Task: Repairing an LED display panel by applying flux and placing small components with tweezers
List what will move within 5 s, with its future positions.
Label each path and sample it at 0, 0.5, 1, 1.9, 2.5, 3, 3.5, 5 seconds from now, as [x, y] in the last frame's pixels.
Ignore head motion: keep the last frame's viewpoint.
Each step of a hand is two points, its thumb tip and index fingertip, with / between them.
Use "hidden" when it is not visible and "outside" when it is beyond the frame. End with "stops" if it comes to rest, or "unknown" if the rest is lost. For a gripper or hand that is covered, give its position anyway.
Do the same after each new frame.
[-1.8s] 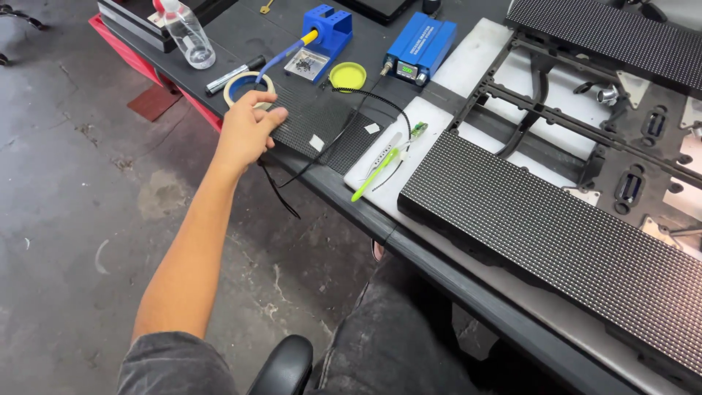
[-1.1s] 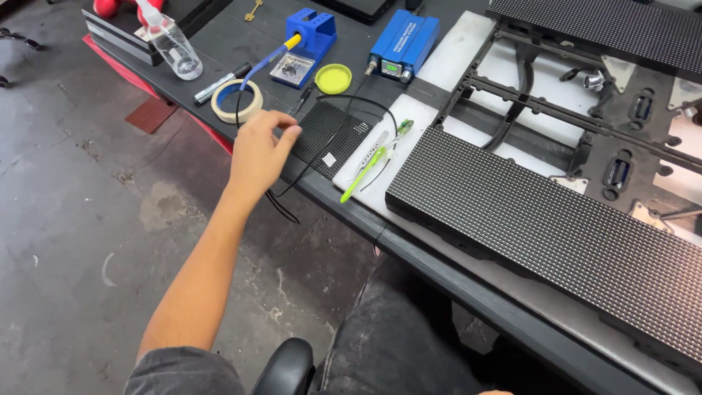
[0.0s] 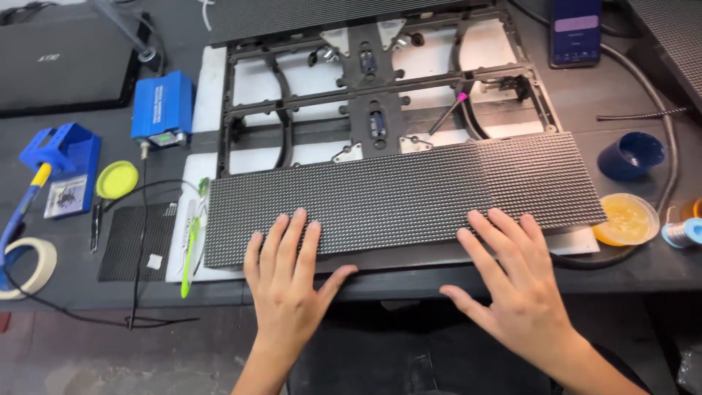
pink-capped precision screwdriver: [448, 113] [448, 113] [448, 113] [446, 133] [439, 56] [442, 41] [446, 26] hidden
left hand: [353, 261]/[315, 226] [348, 260]/[322, 225] [338, 258]/[324, 235] [327, 267]/[317, 246] [329, 269]/[321, 250] [330, 267]/[321, 248] [333, 267]/[322, 248] outside/[311, 370]
right hand: [443, 286]/[461, 234] [558, 227]/[622, 166] [551, 242]/[597, 188] [459, 130]/[448, 130] [458, 45]/[459, 50] [418, 77]/[419, 85] [420, 69]/[420, 80] [370, 337]/[374, 337]

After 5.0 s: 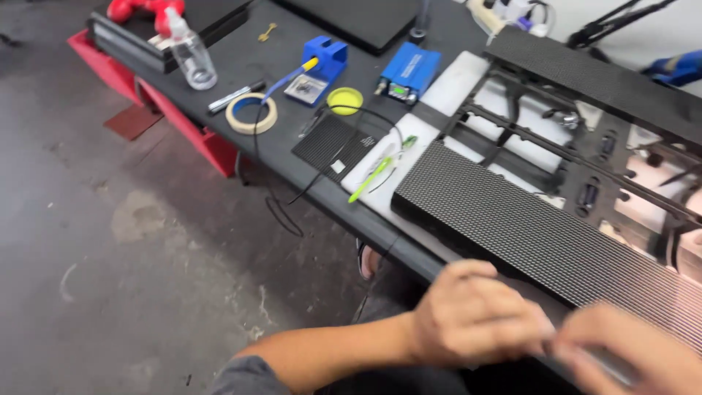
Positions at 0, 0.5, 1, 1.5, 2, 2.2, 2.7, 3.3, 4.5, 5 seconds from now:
long black LED module: [554, 244] [554, 244] [554, 244] [554, 244] [554, 244] [554, 244] [554, 244] [554, 244] [554, 244] [556, 225]
left hand: [532, 341]/[547, 323] [530, 376]/[554, 373] [549, 366]/[529, 353] outside outside outside outside outside [550, 282]/[603, 248] [592, 264]/[604, 260]

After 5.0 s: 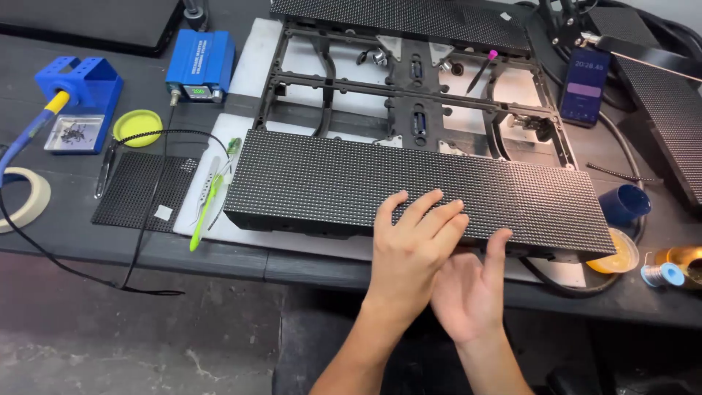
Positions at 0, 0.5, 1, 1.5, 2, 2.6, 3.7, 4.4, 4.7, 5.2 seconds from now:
long black LED module: [417, 192] [419, 195] [423, 197] [408, 199] [393, 202] [400, 198] [420, 200] [417, 197] stops
left hand: [456, 229]/[464, 219] [460, 229]/[465, 221] [464, 233]/[473, 219] [456, 235]/[477, 222] [463, 234]/[485, 223] [462, 236]/[484, 222] [447, 246]/[456, 236] stops
right hand: [501, 231]/[441, 212] [502, 233]/[454, 217] [500, 235]/[451, 212] [493, 234]/[437, 215] [485, 232]/[423, 213] [491, 233]/[423, 208] [492, 239]/[453, 229] [490, 240]/[454, 232] [489, 240]/[454, 230] [489, 239]/[451, 227]

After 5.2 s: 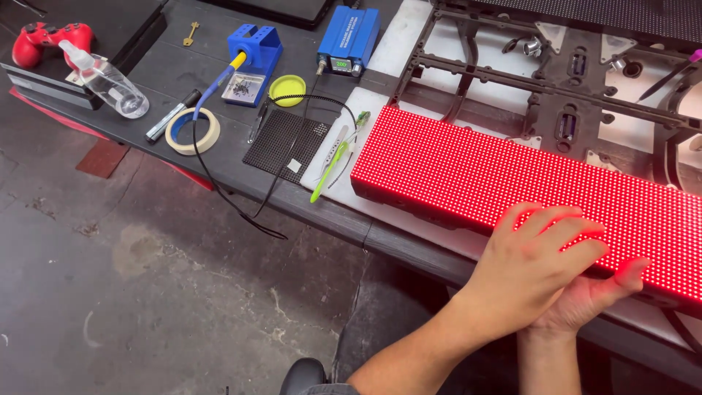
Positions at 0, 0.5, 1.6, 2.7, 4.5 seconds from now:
long black LED module: [543, 197] [547, 205] [542, 206] [505, 202] [532, 209]
left hand: [584, 258]/[595, 250] [582, 261]/[597, 254] [586, 265]/[621, 250] [606, 261]/[649, 257] [304, 160]/[312, 156]
right hand: [638, 264]/[585, 240] [641, 267]/[587, 235] [628, 265]/[581, 225] [621, 260]/[562, 224] [526, 364]/[519, 355]

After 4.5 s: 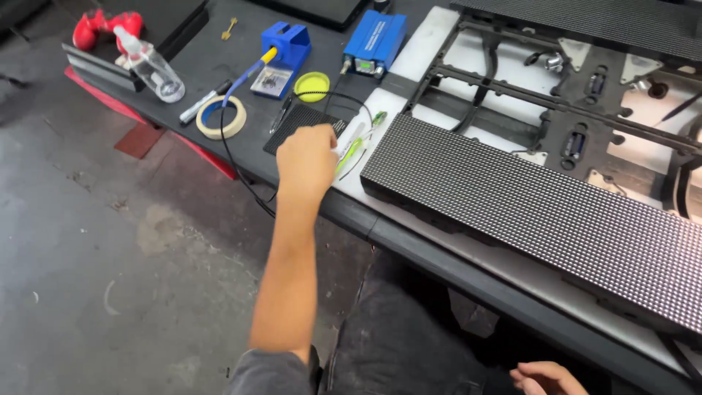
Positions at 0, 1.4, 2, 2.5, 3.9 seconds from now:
metal tweezers: [281, 115] [578, 239] outside outside outside
left hand: [324, 153]/[332, 150] [565, 254]/[603, 243] outside outside outside
right hand: [522, 376]/[517, 366] outside outside outside outside

